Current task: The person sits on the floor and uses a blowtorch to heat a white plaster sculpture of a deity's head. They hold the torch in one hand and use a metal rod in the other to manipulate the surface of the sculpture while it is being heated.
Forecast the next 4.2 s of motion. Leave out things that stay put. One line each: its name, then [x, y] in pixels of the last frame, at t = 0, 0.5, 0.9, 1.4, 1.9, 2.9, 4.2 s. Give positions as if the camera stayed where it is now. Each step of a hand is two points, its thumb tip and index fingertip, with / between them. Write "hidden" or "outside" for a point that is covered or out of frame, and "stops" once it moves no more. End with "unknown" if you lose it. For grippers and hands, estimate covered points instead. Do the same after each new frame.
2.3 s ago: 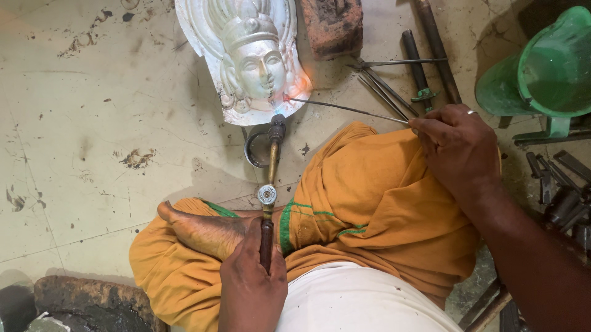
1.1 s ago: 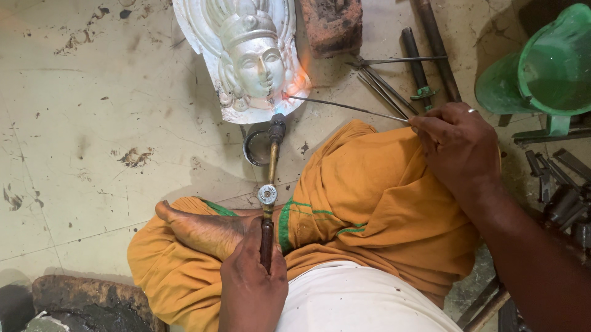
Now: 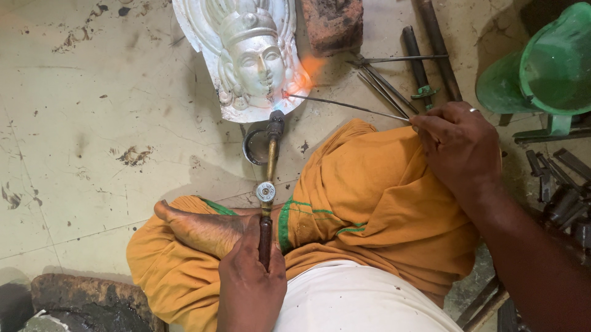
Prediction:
thin metal rod with looped end: [378, 113] [378, 113] [378, 113] [377, 113] [377, 112] [382, 106] [383, 100]
right hand: [420, 126]/[415, 117] [420, 126]/[415, 118] [420, 126]/[415, 117] [418, 124]/[414, 118] [417, 125]/[412, 117] [422, 110]/[417, 113] [456, 112]/[444, 111]

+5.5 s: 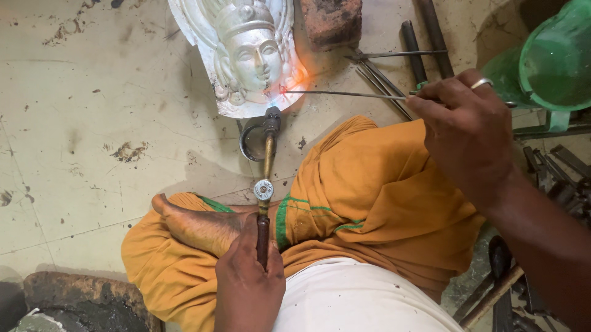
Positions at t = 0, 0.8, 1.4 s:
brass blowtorch with brown handle: [263, 189] [257, 190] [247, 189]
thin metal rod with looped end: [384, 97] [364, 146] [372, 148]
left hand: [271, 243]/[250, 217] [267, 247]/[249, 213] [261, 242]/[238, 214]
right hand: [424, 100]/[411, 99] [403, 170]/[401, 159] [387, 87]/[387, 89]

